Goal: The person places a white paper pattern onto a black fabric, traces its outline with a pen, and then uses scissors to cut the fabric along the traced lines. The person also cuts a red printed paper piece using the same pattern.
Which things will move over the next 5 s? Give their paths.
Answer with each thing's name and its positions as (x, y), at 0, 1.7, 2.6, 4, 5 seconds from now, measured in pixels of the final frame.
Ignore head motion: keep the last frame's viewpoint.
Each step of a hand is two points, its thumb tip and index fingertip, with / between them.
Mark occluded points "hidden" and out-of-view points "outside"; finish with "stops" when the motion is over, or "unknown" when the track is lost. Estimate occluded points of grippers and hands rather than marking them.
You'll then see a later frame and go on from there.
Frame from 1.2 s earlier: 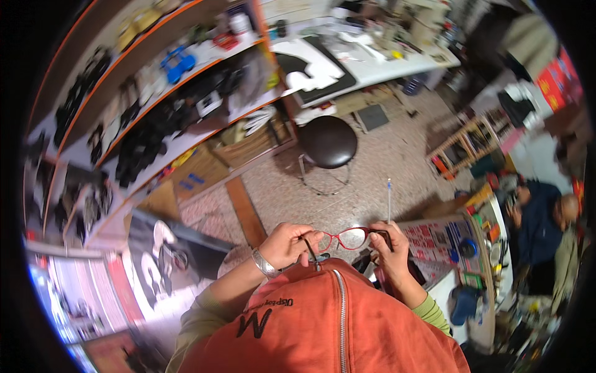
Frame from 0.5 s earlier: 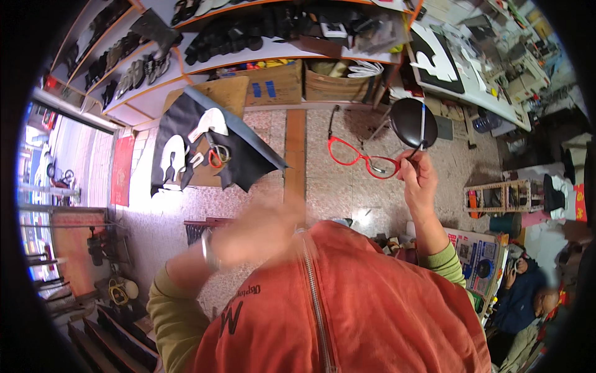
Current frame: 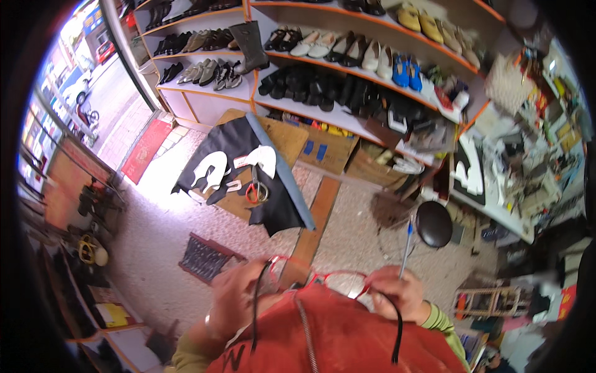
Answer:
thin pen with blue tip: (407, 250) hidden hidden hidden (221, 156)
large white U-shaped paper shoe pattern: (212, 167) (212, 167) (212, 167) (196, 146) (206, 169)
cream semicircular toe pattern with printed back: (263, 158) (263, 158) (263, 158) (258, 143) (210, 163)
left hand: (273, 292)/(265, 270) (50, 156)/(52, 139) (171, 186)/(171, 186) (180, 152)/(179, 150) (200, 172)/(203, 162)
right hand: (367, 295)/(371, 283) (112, 124)/(120, 106) (213, 171)/(216, 168) (270, 155)/(273, 152) (215, 165)/(217, 158)

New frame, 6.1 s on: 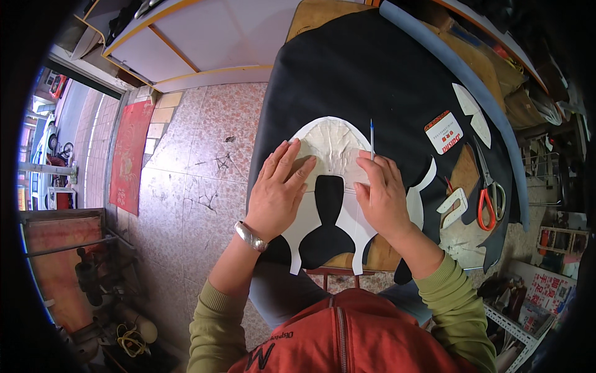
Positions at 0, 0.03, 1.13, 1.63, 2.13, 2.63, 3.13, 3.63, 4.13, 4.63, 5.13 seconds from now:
thin pen with blue tip: (372, 146) (373, 147) (372, 147) (371, 147) (373, 147) (374, 147) (372, 148) (370, 147) (359, 155) (358, 158) (344, 163)
right hand: (360, 184)/(361, 160) (360, 184)/(361, 160) (360, 184)/(360, 160) (360, 185)/(359, 161) (357, 184)/(359, 161) (360, 184)/(360, 162) (364, 182)/(359, 160) (362, 179)/(360, 157) (347, 153)/(347, 155) (333, 162)/(340, 166) (324, 167)/(329, 165)

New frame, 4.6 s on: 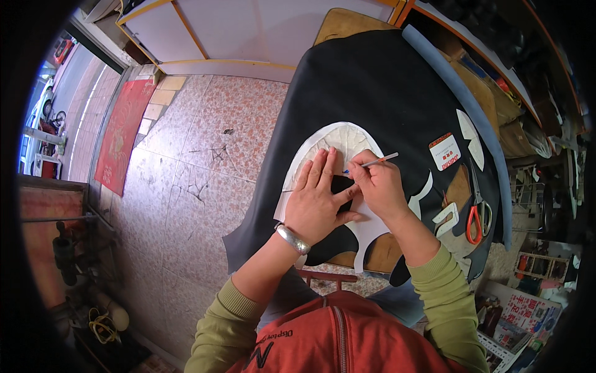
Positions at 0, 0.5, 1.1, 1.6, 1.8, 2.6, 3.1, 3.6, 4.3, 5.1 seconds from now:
thin pen with blue tip: (372, 163) (358, 166) (361, 165) (401, 207) (395, 208) (419, 170) (481, 209) hidden hidden (465, 224)
large white U-shaped paper shoe pattern: (333, 184) (333, 184) (333, 184) (333, 184) (333, 184) (338, 182) (337, 173) (408, 200) (353, 169) (326, 176)
cream semicircular toe pattern with printed back: (339, 150) (339, 150) (339, 150) (340, 144) (339, 143) (367, 124) (455, 143) (453, 172) (446, 168) (441, 178)
left hand: (359, 213)/(359, 183) (360, 214)/(357, 185) (360, 214)/(357, 184) (326, 171)/(322, 138) (302, 172)/(293, 139) (284, 207)/(265, 179) (285, 187)/(279, 159) (329, 230)/(324, 188) (288, 198)/(283, 173) (279, 182)/(272, 165)
right hand: (349, 164)/(353, 169) (341, 167)/(343, 166) (347, 164)/(344, 162) (387, 187)/(384, 170) (378, 189)/(379, 171) (396, 161)/(413, 146) (467, 192)/(481, 187) (457, 207)/(473, 200) (457, 220)/(474, 209) (452, 222)/(470, 206)

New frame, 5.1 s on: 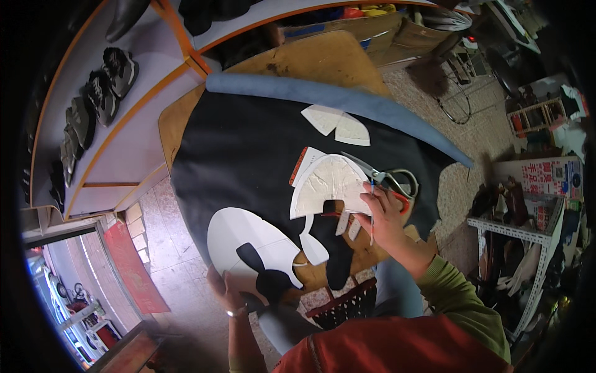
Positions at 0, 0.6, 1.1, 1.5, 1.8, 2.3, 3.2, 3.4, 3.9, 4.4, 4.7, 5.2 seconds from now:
cream semicircular toe pattern with printed back: (330, 182) (543, 243) hidden hidden hidden hidden hidden hidden hidden hidden hidden hidden
left hand: (226, 272)/(217, 263) (377, 329)/(421, 273) unknown

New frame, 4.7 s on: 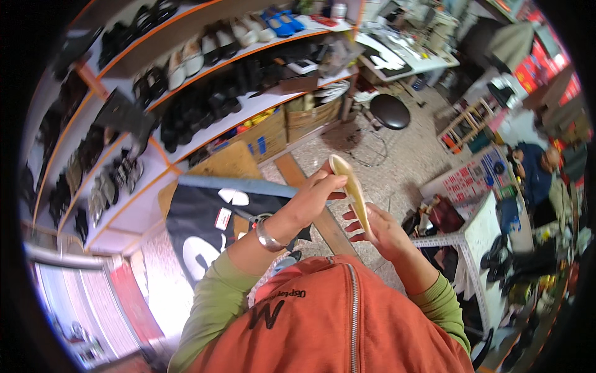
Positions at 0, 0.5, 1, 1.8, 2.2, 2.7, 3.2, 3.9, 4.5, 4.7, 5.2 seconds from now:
thin pen with blue tip: hidden hidden hidden hidden hidden hidden (434, 219) (460, 145) (471, 120) (468, 112) hidden
cream semicircular toe pattern with printed back: (352, 194) (306, 222) (288, 244) (286, 229) (298, 221) (319, 204) (409, 202) (438, 121) (465, 112) (460, 105) (439, 80)
left hand: (340, 177)/(353, 173) (282, 208)/(297, 211) (256, 227)/(273, 224) (248, 212)/(278, 207) (265, 203)/(289, 202) (335, 201)/(319, 184) (405, 183)/(406, 175) (431, 106)/(432, 108) (463, 106)/(462, 103) (457, 97)/(454, 96) (433, 72)/(433, 76)
right hand: (364, 209)/(352, 208) (336, 213)/(332, 213) (321, 230)/(317, 229) (324, 225)/(321, 222) (332, 215)/(330, 224) (328, 241)/(332, 227) (427, 209)/(421, 206) (450, 129)/(447, 134) (468, 115)/(468, 119) (463, 105)/(461, 108) (469, 97)/(466, 101)

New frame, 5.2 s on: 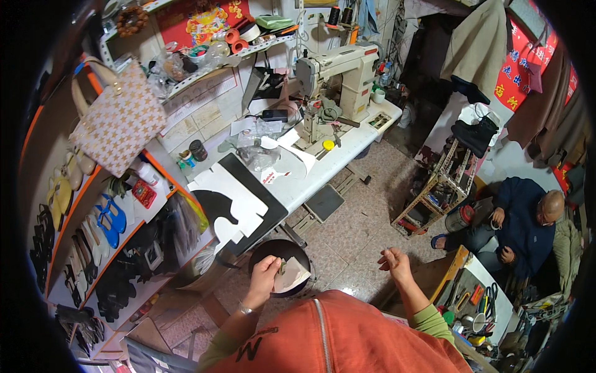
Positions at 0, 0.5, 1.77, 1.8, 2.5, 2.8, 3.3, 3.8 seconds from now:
cream semicircular toe pattern with printed back: (291, 274) (270, 255) (294, 214) (294, 214) (293, 229) (288, 240) (282, 237) (288, 236)
long white and blue flat box: (289, 139) (289, 139) (289, 139) (298, 133) (248, 111) (248, 126) stops
curved white paper strip: (297, 153) (297, 153) (285, 139) (284, 139) (272, 95) (272, 95) (277, 115) (275, 107)
left hand: (277, 261)/(278, 270) (260, 244)/(262, 252) (280, 209)/(284, 216) (279, 209)/(284, 217) (277, 224)/(281, 229) (273, 234)/(280, 238) (273, 228)/(280, 230) (273, 227)/(278, 230)
right hand: (385, 250)/(380, 254) (343, 183)/(344, 191) (288, 151)/(285, 139) (286, 149)/(283, 138) (236, 128)/(235, 117) (260, 170)/(258, 159) (258, 168)/(256, 164) (266, 156)/(269, 151)

